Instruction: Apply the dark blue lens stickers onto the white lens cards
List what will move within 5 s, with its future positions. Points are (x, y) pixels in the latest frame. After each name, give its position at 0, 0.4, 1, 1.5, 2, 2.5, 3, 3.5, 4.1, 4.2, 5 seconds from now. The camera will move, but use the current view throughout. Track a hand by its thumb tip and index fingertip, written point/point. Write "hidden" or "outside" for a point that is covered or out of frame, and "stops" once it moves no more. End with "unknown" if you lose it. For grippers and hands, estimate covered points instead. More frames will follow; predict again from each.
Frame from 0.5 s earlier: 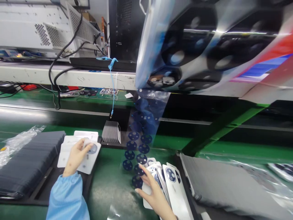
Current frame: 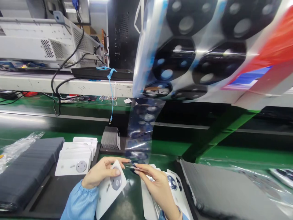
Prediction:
white lens card: (110, 188) (110, 184) (115, 181) (130, 176) (136, 185) (136, 186) (137, 186) (137, 187) (139, 182) stops
dark blue lens sticker: (135, 169) (138, 167) (144, 174) (136, 167) (135, 169) (135, 170) (136, 169) (136, 169) (136, 166) stops
left hand: (120, 170)/(123, 166) (120, 164)/(121, 162) (124, 159)/(125, 154) (121, 153)/(125, 150) (128, 161)/(133, 157) (128, 162)/(134, 158) (131, 164)/(135, 157) (136, 168)/(136, 158) (135, 165)/(135, 158) (133, 164)/(132, 156) (137, 167)/(132, 158)
right hand: (137, 171)/(134, 166) (142, 165)/(135, 167) (144, 174)/(142, 177) (139, 166)/(145, 167) (138, 166)/(147, 162) (138, 168)/(147, 164) (138, 167)/(146, 163) (138, 166)/(145, 162) (139, 168)/(141, 163) (139, 168)/(141, 161) (143, 163)/(140, 166)

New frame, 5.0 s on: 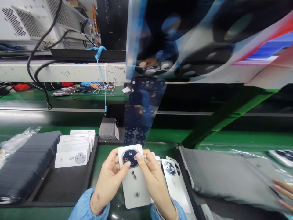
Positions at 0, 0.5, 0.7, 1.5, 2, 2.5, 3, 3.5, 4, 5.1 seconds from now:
white lens card: (134, 176) (132, 174) (131, 178) (145, 175) (170, 184) (171, 183) (171, 183) (171, 183) (171, 183) hidden
dark blue lens sticker: (131, 159) (133, 162) (132, 162) (144, 159) (157, 164) (169, 168) (169, 168) (169, 168) (169, 168) hidden
white lens card: (71, 159) (71, 159) (71, 159) (71, 159) (70, 160) (73, 153) (109, 166) (109, 172) (115, 166) (113, 162)
dark blue lens sticker: hidden hidden hidden hidden hidden (136, 153) (130, 151) (129, 151) (133, 152) (141, 160)
clear film strip of dark blue stickers: (141, 117) (141, 117) (141, 117) (141, 117) (141, 117) (141, 117) (137, 121) (138, 120) (142, 118) (140, 119)
left hand: (132, 160)/(128, 150) (135, 163)/(130, 154) (134, 164)/(130, 153) (126, 158)/(125, 144) (80, 158)/(74, 147) (76, 143)/(73, 143) (121, 146)/(125, 146) (122, 146)/(127, 147) (126, 148)/(129, 149) (112, 140)/(113, 138)
right hand: (139, 155)/(136, 158) (131, 158)/(134, 162) (135, 155)/(134, 162) (140, 172)/(154, 156) (162, 174)/(168, 165) (142, 162)/(144, 150) (132, 154)/(127, 146) (131, 148)/(129, 148) (133, 152)/(129, 147) (134, 155)/(140, 155)

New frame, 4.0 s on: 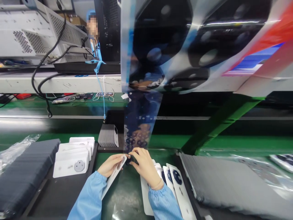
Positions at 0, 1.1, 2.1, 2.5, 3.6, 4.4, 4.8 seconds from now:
white lens card: (114, 175) (112, 171) (134, 189) (133, 189) (136, 183) (132, 191) (137, 184)
dark blue lens sticker: (132, 159) (141, 168) (134, 170) (134, 170) (135, 168) (132, 168) (137, 166)
left hand: (125, 156)/(129, 157) (112, 148)/(112, 145) (127, 165)/(127, 159) (127, 167)/(127, 159) (134, 171)/(126, 160) (129, 164)/(127, 158) (119, 168)/(123, 157)
right hand: (133, 160)/(129, 155) (133, 163)/(139, 164) (136, 167)/(143, 172) (136, 168)/(143, 173) (133, 167)/(150, 159) (134, 170)/(132, 159) (140, 159)/(138, 161)

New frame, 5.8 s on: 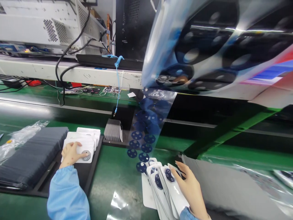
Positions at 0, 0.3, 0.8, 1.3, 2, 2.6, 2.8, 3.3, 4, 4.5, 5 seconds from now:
white lens card: (77, 156) (77, 154) (87, 150) (127, 172) (130, 172) (141, 166) (150, 174) (153, 174) (152, 175) (154, 177) (154, 178)
dark blue lens sticker: (141, 167) (141, 167) (141, 167) (140, 157) (139, 155) (144, 165) (143, 163) (142, 163) stops
clear film strip of dark blue stickers: (149, 126) (149, 126) (149, 126) (147, 125) (150, 122) stops
left hand: (86, 151)/(81, 146) (86, 149)/(81, 147) (91, 138)/(91, 138) (132, 157)/(130, 161) (128, 145)/(132, 149) (131, 150)/(132, 147) (135, 154)/(138, 149) (137, 157)/(140, 149) (137, 159)/(140, 151) stops
right hand: (172, 167)/(175, 163) (169, 167)/(171, 163) (163, 166)/(165, 162) (142, 166)/(142, 156) (148, 162)/(140, 157) (148, 162)/(149, 157) (147, 159)/(150, 149) (146, 161)/(150, 157) (146, 162)/(150, 158) (147, 163)/(151, 159) (147, 165)/(150, 160)

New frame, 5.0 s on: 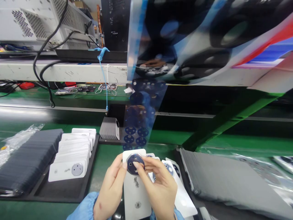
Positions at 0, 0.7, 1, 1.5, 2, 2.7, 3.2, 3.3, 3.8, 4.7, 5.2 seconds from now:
white lens card: (137, 184) (133, 187) (135, 190) stops
dark blue lens sticker: (136, 164) (137, 174) (136, 169) (136, 169) (136, 169) (137, 169) (135, 172) (135, 174) (136, 172) stops
left hand: (128, 160)/(133, 150) (126, 157)/(131, 151) (128, 160)/(133, 151) (126, 161)/(132, 153) (126, 161)/(132, 150) (127, 161)/(133, 152) (126, 162)/(132, 154) (125, 162)/(131, 154) (127, 162)/(133, 153) (127, 163)/(134, 157) (127, 164)/(132, 152)
right hand: (138, 165)/(141, 160) (140, 177)/(146, 173) (140, 169)/(147, 164) (140, 170)/(147, 165) (140, 169)/(147, 164) (139, 170)/(146, 163) (139, 174)/(147, 172) (141, 175)/(149, 175) (141, 173)/(149, 170) (141, 172)/(146, 169) (140, 172)/(145, 170)

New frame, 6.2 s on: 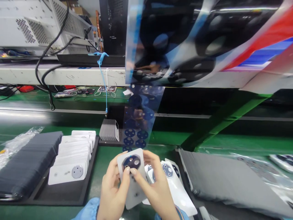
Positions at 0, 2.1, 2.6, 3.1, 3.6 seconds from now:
white lens card: (134, 178) hidden (168, 181) (170, 181) (175, 189)
dark blue lens sticker: (131, 164) hidden (167, 167) (171, 173) (178, 183)
white lens card: (67, 174) (64, 171) (66, 167) (68, 161) (106, 167)
clear film strip of dark blue stickers: (141, 120) (141, 120) (141, 120) (141, 120) (136, 126)
left hand: (129, 166)/(125, 154) (75, 160)/(74, 157) unknown

